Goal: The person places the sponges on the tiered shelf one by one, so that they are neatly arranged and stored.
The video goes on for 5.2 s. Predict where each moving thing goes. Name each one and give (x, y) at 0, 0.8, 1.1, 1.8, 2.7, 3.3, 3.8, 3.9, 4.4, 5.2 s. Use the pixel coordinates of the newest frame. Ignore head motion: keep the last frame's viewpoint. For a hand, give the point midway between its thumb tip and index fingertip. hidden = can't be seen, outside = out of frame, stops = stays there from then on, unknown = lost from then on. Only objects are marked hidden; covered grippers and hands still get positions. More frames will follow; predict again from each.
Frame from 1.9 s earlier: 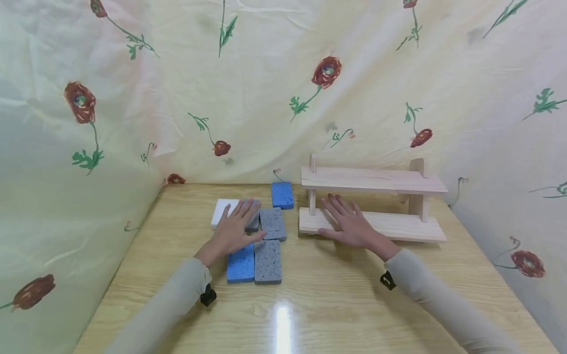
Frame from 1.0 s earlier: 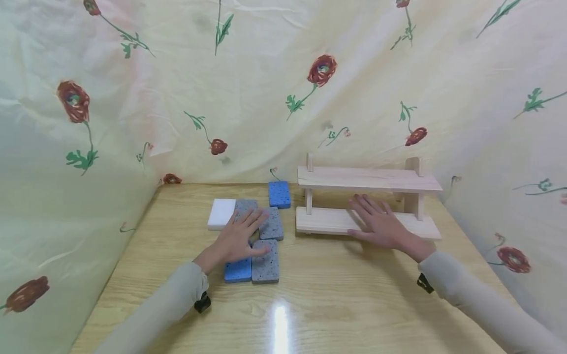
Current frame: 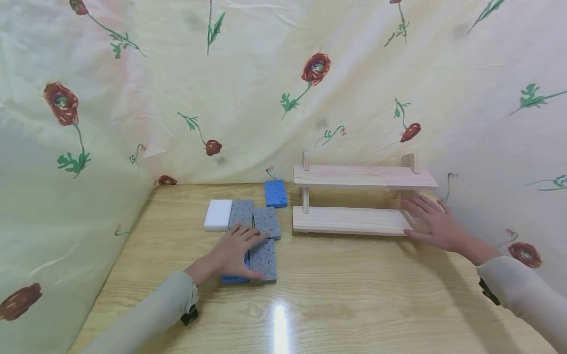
right hand: (414, 216) (431, 221) (428, 220) stops

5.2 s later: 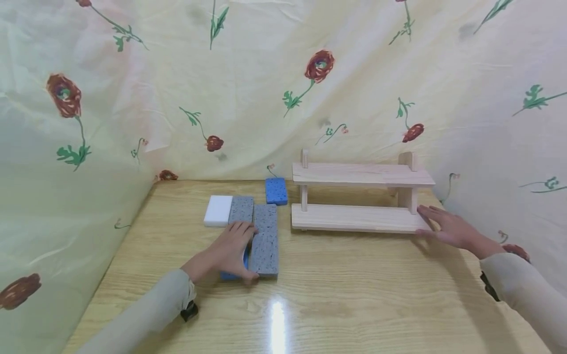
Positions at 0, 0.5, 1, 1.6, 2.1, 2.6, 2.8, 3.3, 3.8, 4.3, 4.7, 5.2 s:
gray speckled sponge: (264, 254) (275, 239) (289, 218) (309, 198) (321, 186) (345, 170) (355, 167) (369, 161) (376, 162) (379, 167) stops
left hand: (268, 253) (278, 239) (292, 218) (311, 198) (324, 187) (347, 172) (357, 167) (371, 161) (378, 161) (381, 166) stops

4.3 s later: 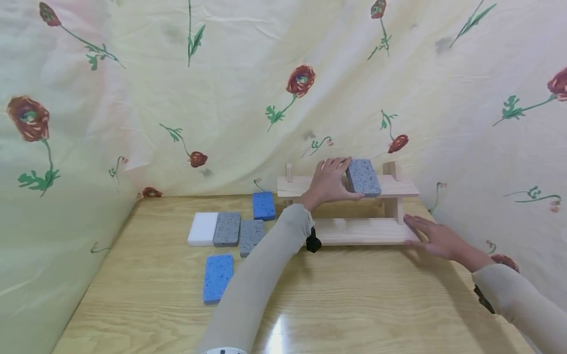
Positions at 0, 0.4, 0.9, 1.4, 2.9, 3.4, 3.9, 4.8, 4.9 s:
left hand: (366, 177) (367, 179) (367, 180) (367, 181) (348, 181) (318, 199) (279, 221) (246, 255) (244, 257)

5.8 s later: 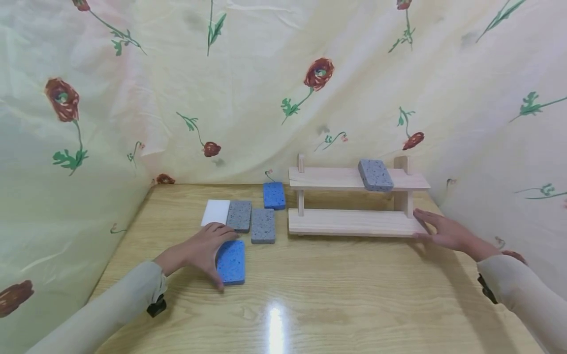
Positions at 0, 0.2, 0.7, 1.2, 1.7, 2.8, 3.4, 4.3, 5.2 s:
blue sponge: (231, 263) (231, 263) (226, 253) (226, 262) (229, 260) (228, 257) (228, 251) (248, 225) (285, 218)
left hand: (242, 260) (238, 259) (236, 261) (236, 260) (237, 258) (238, 254) (238, 246) (255, 222) (281, 206)

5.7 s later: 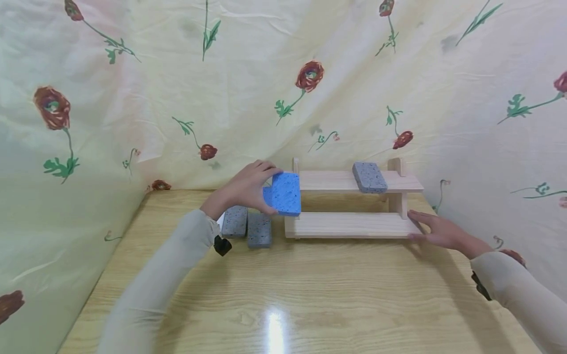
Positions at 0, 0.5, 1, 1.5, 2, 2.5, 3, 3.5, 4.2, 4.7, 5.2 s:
blue sponge: (286, 194) (302, 182) (317, 180) (324, 178) (326, 174) (331, 172) (335, 173) (339, 173) stops
left hand: (290, 191) (306, 180) (320, 178) (326, 177) (330, 173) (334, 171) unknown

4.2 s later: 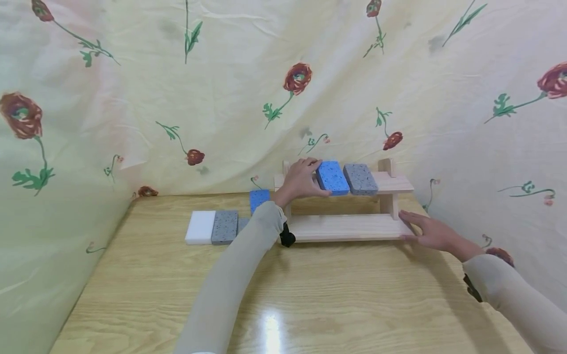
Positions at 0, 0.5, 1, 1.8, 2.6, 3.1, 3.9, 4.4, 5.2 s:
left hand: (336, 177) (336, 178) (335, 179) (339, 179) (339, 179) (338, 179) (335, 179) (327, 182) (299, 186)

